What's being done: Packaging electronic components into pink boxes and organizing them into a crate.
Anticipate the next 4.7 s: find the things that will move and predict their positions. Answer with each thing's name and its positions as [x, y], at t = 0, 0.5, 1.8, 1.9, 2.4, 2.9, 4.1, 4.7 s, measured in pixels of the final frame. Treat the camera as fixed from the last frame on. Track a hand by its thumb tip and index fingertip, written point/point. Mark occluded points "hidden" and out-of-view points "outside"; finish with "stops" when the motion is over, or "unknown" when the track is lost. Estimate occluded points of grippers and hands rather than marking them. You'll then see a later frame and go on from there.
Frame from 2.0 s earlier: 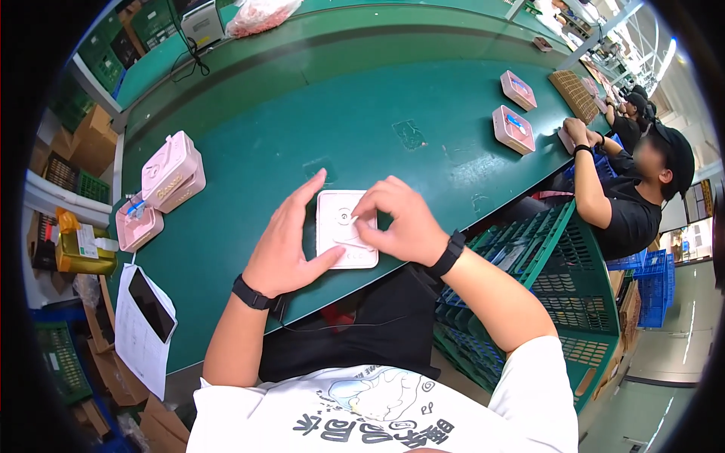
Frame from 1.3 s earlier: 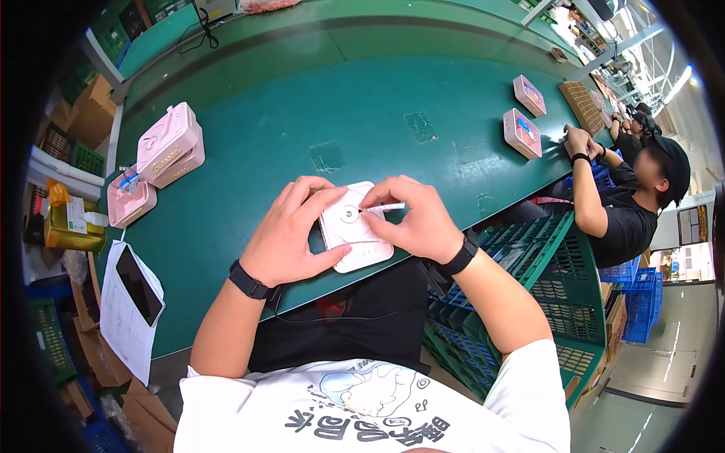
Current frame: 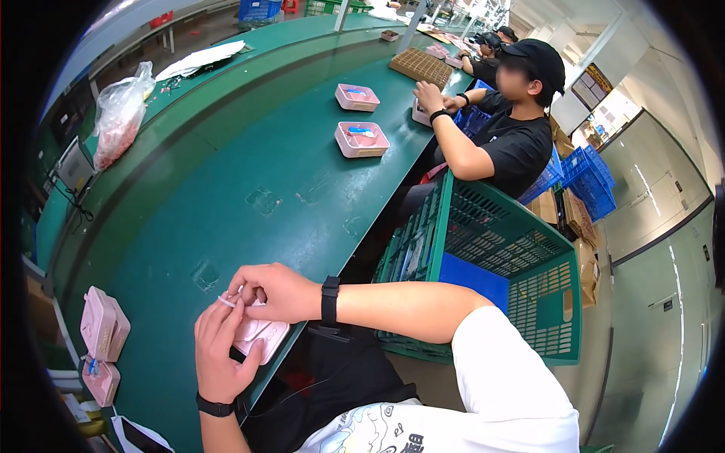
pink box with electronic components: [258, 331] [257, 327] [237, 354] [236, 352] [233, 354] [235, 357] [233, 363] [240, 362]
left hand: [255, 343]/[241, 304] [252, 337]/[236, 299] [213, 351]/[209, 351] [214, 354]/[210, 353] [222, 366]/[218, 365] [225, 366]/[216, 368] [270, 384]/[214, 354] [269, 387]/[219, 350]
right hand: [250, 311]/[235, 292] [253, 307]/[238, 288] [241, 342]/[230, 337] [243, 339]/[228, 335] [241, 342]/[220, 347] [244, 341]/[223, 347] [242, 364]/[235, 356] [244, 367]/[246, 360]

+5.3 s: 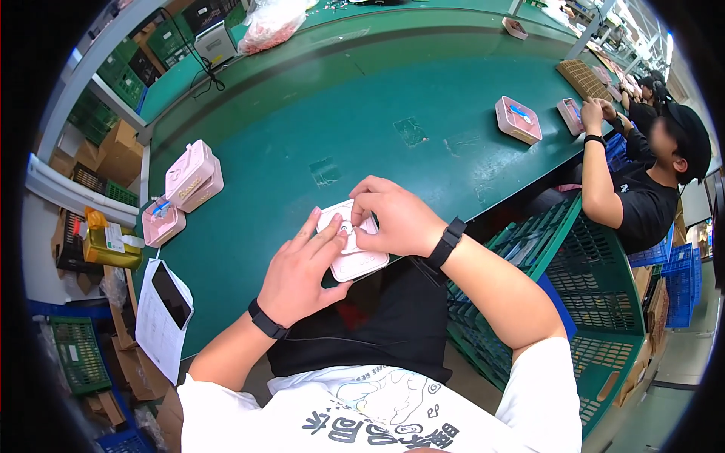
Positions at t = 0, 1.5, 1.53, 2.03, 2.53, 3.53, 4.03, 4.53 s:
pink box with electronic components: [352, 240] [348, 242] [346, 243] [348, 245] [346, 244] [412, 134] [522, 132] [522, 98]
left hand: [343, 282]/[345, 238] [344, 239]/[339, 229] [343, 237]/[338, 224] [352, 242]/[338, 212] [349, 239]/[332, 209] [327, 167]/[334, 175] [339, 175]/[340, 180] [341, 176]/[340, 179]
right hand: [360, 234]/[362, 224] [359, 231]/[373, 223] [360, 232]/[373, 223] [363, 237]/[360, 226] [362, 236]/[358, 229] [439, 115]/[435, 136] [538, 135]/[531, 141] [590, 152]/[581, 157]

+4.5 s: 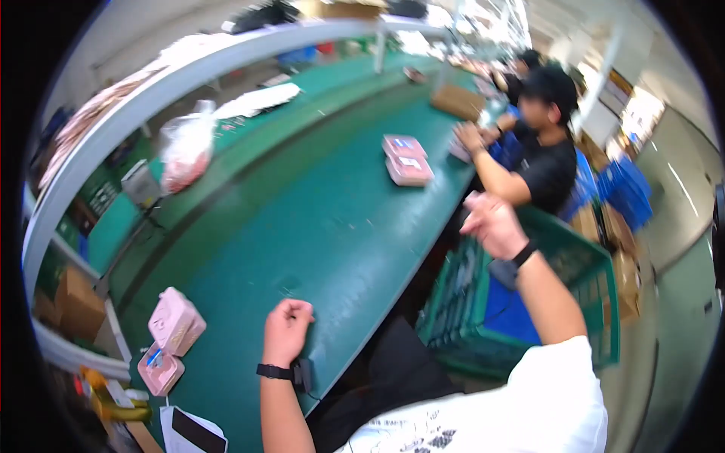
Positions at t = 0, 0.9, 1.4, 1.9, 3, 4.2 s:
green crate with blue bottom liner: [515, 300] [515, 300] [530, 290] [540, 283] [547, 292] [619, 392]
left hand: [305, 307]/[304, 309] [368, 365]/[361, 309] [358, 356]/[354, 301] [363, 360]/[358, 297] [494, 274]/[494, 260] [630, 337]/[628, 333]
right hand: [483, 193]/[478, 200] [575, 301]/[576, 317] [564, 300]/[568, 313] [563, 295]/[567, 308] [634, 290]/[629, 303] unknown

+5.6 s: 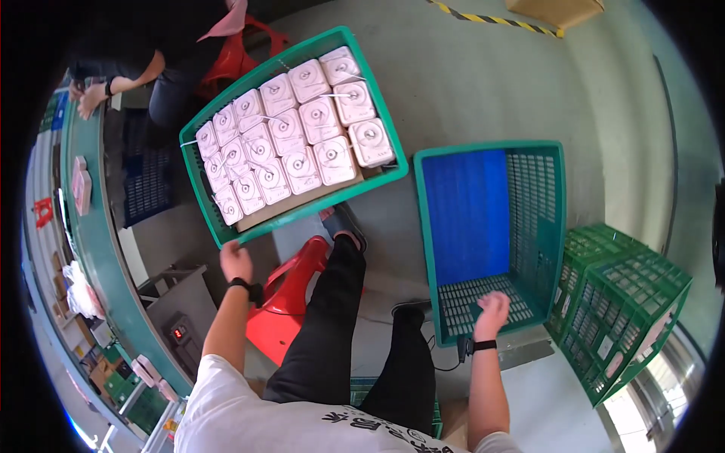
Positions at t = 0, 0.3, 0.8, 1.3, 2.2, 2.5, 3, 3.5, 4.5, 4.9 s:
green crate full of pink boxes: [292, 138] [299, 145] [304, 155] [311, 143] [359, 145] [376, 158] [594, 166] [664, 162] [451, 23] [404, 8]
pink box with wire and white strip: [229, 205] [229, 205] [233, 199] [235, 191] [221, 276] [227, 291] [551, 129] [673, 128] [416, 25] [349, 1]
left hand: [238, 245]/[234, 240] [215, 194]/[209, 197] [217, 176]/[220, 188] [220, 171]/[225, 184] [181, 237]/[179, 257] [184, 244]/[190, 256] [525, 59]/[524, 70] [666, 90]/[668, 95] outside outside
right hand: [491, 293]/[488, 293] [410, 131]/[415, 134] [365, 93]/[376, 108] [372, 87]/[380, 101] [493, 176]/[502, 176] [547, 208]/[553, 202] [657, 241]/[657, 244] [686, 236]/[686, 243] [530, 146]/[527, 158] [501, 86]/[500, 98]

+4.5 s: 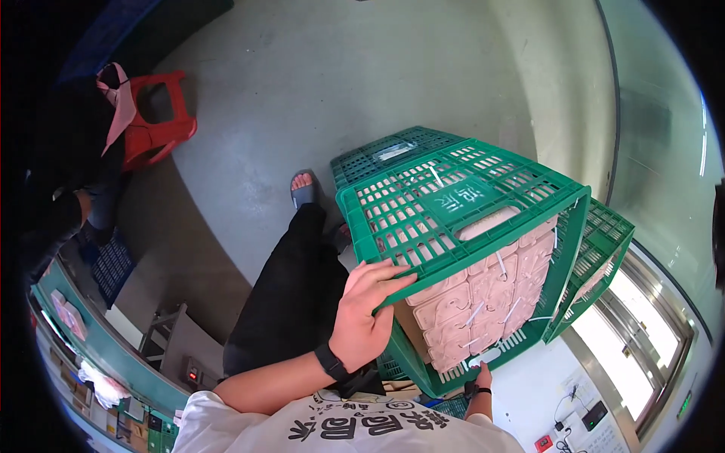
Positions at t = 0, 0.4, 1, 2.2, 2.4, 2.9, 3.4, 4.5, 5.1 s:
green crate with blue bottom liner: [391, 156] [391, 156] [328, 158] [277, 354] [259, 370] hidden hidden hidden [268, 436]
green crate full of pink boxes: [470, 266] [409, 232] [406, 242] [365, 429] [334, 440] [221, 442] outside outside outside
pink box with wire and white strip: [437, 289] [355, 254] [362, 261] [315, 419] [289, 433] [208, 439] [205, 452] outside outside
left hand: [380, 302]/[411, 275] [257, 268]/[269, 232] [278, 268]/[287, 247] [283, 450]/[280, 445] outside outside/[199, 450] outside/[193, 452] outside [294, 446]/[295, 439]
right hand: [482, 357]/[477, 362] [480, 345]/[474, 352] [470, 345]/[469, 350] [434, 429]/[439, 423] [432, 438]/[439, 432] outside outside outside outside

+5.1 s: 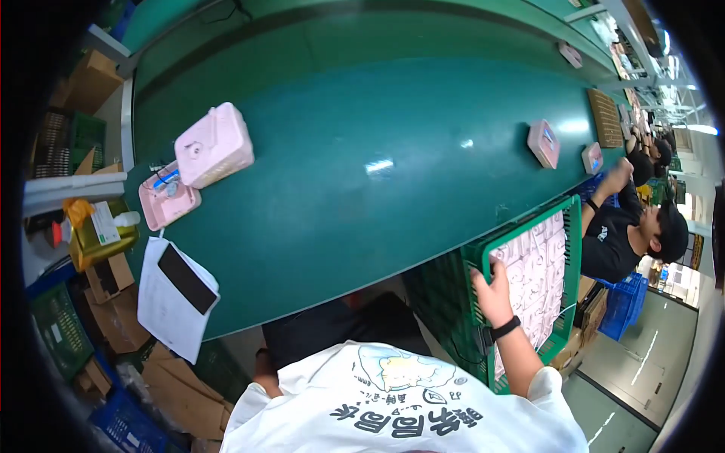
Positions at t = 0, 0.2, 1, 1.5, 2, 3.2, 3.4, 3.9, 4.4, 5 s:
green crate full of pink boxes: [527, 289] [527, 285] [517, 284] [522, 286] [545, 274] stops
pink box with wire and white strip: [504, 254] [504, 254] [504, 254] [504, 254] [504, 254] [533, 232] [543, 247] [549, 276] [540, 232] [359, 219]
left hand: [250, 339]/[262, 333] [253, 359]/[264, 354] [261, 291]/[260, 285] [336, 359]/[315, 364] [339, 290]/[327, 302] [359, 269]/[348, 289] [360, 274]/[349, 290] [362, 271]/[350, 286] [358, 272]/[348, 288] [356, 273]/[346, 288]
right hand: [476, 275]/[485, 263] [465, 271]/[475, 259] [470, 264]/[482, 257] [480, 247]/[490, 243] [554, 253]/[555, 243] [531, 250]/[547, 236] [540, 255]/[561, 246] [538, 281]/[564, 266] [537, 248]/[561, 211] [545, 245]/[554, 229]

